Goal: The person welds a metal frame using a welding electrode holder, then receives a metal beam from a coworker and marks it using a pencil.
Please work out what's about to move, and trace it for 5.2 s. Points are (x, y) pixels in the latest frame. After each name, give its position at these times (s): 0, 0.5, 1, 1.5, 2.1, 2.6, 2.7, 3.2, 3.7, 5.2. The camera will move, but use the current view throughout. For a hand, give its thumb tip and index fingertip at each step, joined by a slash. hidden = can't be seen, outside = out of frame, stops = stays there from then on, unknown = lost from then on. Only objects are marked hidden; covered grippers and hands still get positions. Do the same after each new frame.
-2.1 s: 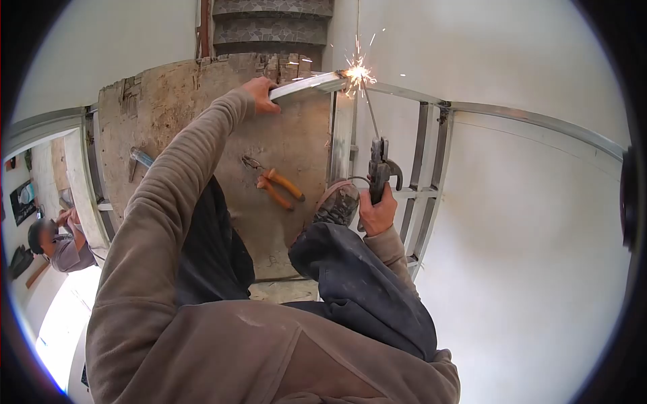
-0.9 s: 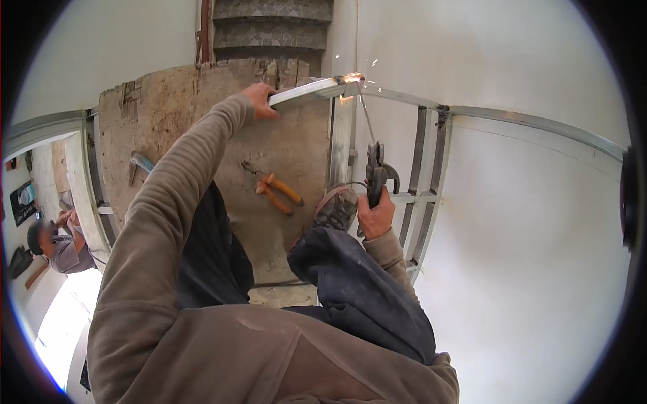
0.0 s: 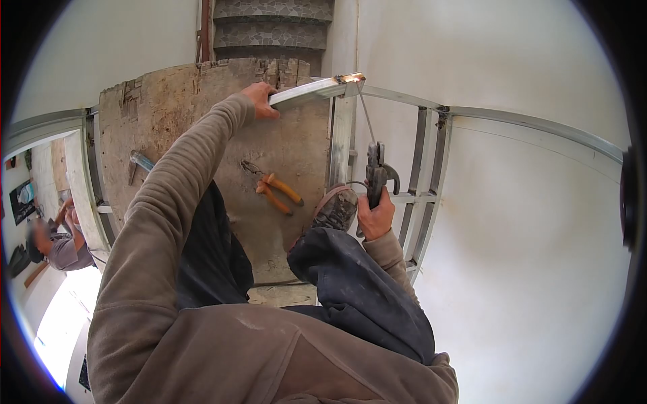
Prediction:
black welding electrode holder: (376, 177) (376, 176) (377, 175) (378, 175) (390, 175) (377, 174) stops

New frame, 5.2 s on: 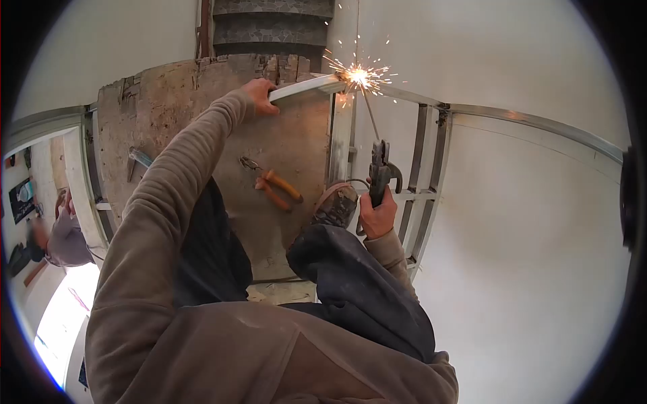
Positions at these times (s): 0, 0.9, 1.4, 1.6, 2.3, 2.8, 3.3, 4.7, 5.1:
black welding electrode holder: (380, 174) (375, 174) (380, 176) (391, 174) (381, 174) (384, 176) (380, 174) (300, 96) (298, 86)
short metal tube with end bracket: (299, 88) (300, 91) (300, 93) (300, 93) (300, 94) (300, 93) (299, 95) (159, 130) (154, 135)
left hand: (277, 104)/(277, 95) (276, 112)/(275, 97) (275, 113)/(274, 98) (276, 113)/(275, 99) (275, 116)/(270, 91) (275, 114)/(275, 98) (277, 114)/(272, 96) (174, 147)/(169, 135) (177, 148)/(168, 137)
right hand: (367, 193)/(372, 179) (367, 193)/(371, 180) (367, 197)/(368, 185) (377, 194)/(379, 181) (370, 195)/(374, 185) (371, 197)/(374, 182) (370, 197)/(371, 184) (300, 118)/(310, 111) (298, 112)/(308, 96)

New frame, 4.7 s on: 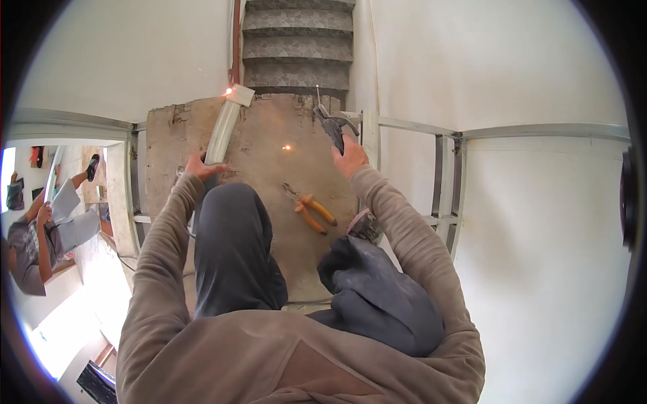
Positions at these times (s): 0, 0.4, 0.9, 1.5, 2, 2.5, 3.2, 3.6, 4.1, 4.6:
short metal tube with end bracket: (218, 144) (211, 150) (200, 166) (175, 156) (150, 189) (146, 213) stops
blue pencil: hidden hidden hidden hidden hidden hidden (193, 244) (115, 216) (308, 119) hidden
left hand: (224, 167)/(217, 157) (225, 169)/(215, 160) (218, 179)/(200, 174) (203, 147)/(185, 160) (193, 174)/(179, 186) (160, 222)/(162, 224) (204, 251)/(204, 252) (132, 236)/(121, 220) (141, 246)/(139, 237) unknown
right hand: (335, 147)/(343, 141) (332, 143)/(340, 129) (333, 157)/(340, 143) (353, 205)/(358, 184) (402, 216)/(410, 209) (498, 194)/(495, 188) (336, 163)/(337, 158) (178, 232)/(177, 213) (282, 121)/(293, 124) (402, 97)/(403, 106)

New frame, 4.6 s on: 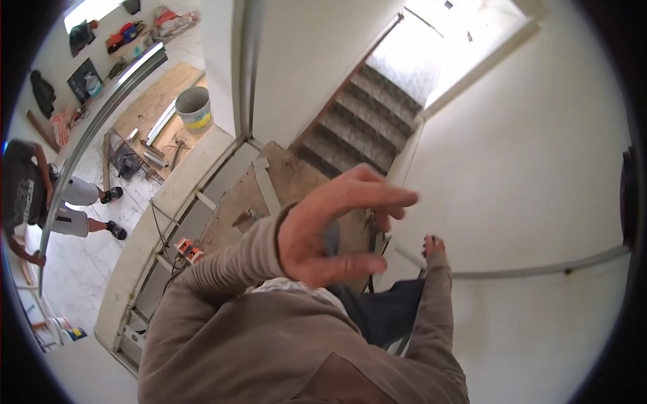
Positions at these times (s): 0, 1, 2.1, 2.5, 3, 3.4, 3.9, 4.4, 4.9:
long galvanized metal beam: hidden (189, 208) (189, 208) (189, 208) (189, 208) (189, 208) (199, 209) (219, 204) (188, 227)
blue pencil: hidden hidden hidden (431, 243) (433, 249) (428, 249) (428, 254) (434, 255) (342, 187)
left hand: (378, 258)/(405, 212) (350, 397)/(364, 387) (139, 225)/(138, 226) (155, 193)/(158, 201) (166, 182)/(169, 187) (174, 181)/(177, 186) (190, 204)/(189, 221) (195, 200)/(196, 207) (191, 201)/(193, 213)
right hand: (428, 234)/(425, 239) (429, 230)/(424, 236) (426, 233)/(423, 235) (422, 234)/(422, 235) (423, 240)/(424, 240) (419, 239)/(421, 239) (419, 244)/(420, 243) (426, 237)/(427, 235) (335, 189)/(333, 168)

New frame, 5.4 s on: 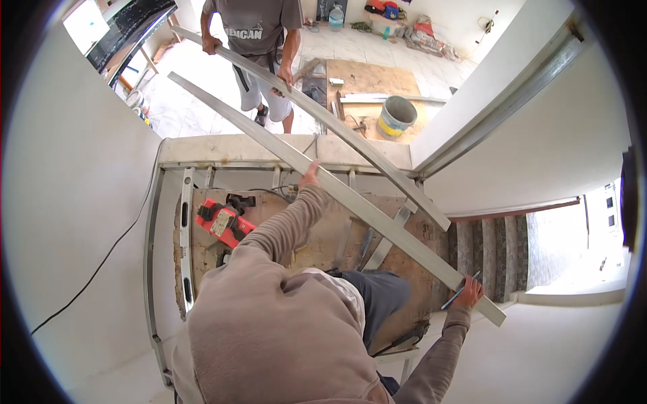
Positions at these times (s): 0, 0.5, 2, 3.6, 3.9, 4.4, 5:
long galvanized metal beam: (329, 182) (333, 147) (560, 215) (504, 216) (505, 202) (511, 224) (482, 314)
blue pencil: (460, 291) (465, 306) hidden outside outside outside (439, 403)
left hand: (314, 161)/(319, 168) (317, 116)/(330, 127) (587, 143)/(592, 131) (507, 192)/(509, 188) (514, 186)/(512, 187) (518, 190)/(516, 188) (457, 184)/(455, 188)
right hand: (458, 289)/(464, 278) (471, 294)/(478, 289) (472, 379)/(480, 388) outside outside outside (435, 402)/(451, 399)

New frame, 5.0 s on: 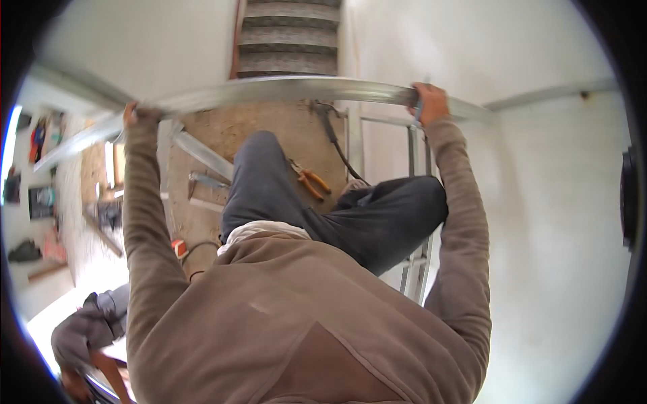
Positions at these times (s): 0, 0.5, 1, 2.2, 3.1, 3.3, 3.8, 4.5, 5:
long galvanized metal beam: (222, 95) (241, 129) (232, 143) (222, 145) (211, 152) (204, 156) (229, 142) (253, 138) (250, 149)
blue pencil: (420, 104) (399, 118) (375, 127) (363, 120) (349, 124) (349, 125) (409, 148) (403, 147) (398, 147)
left hand: (138, 100)/(142, 101) (177, 134)/(180, 130) (187, 145)/(193, 146) (203, 334)/(200, 340) (184, 300)/(166, 297) (188, 207)/(173, 194) (220, 159)/(218, 140) (240, 157)/(238, 136) (237, 164)/(238, 144)
right hand: (416, 108)/(417, 87) (397, 127)/(394, 110) (378, 119)/(372, 112) (363, 129)/(351, 112) (338, 124)/(335, 110) (339, 125)/(336, 111) (385, 137)/(389, 126) (383, 135)/(389, 126) (377, 135)/(383, 128)

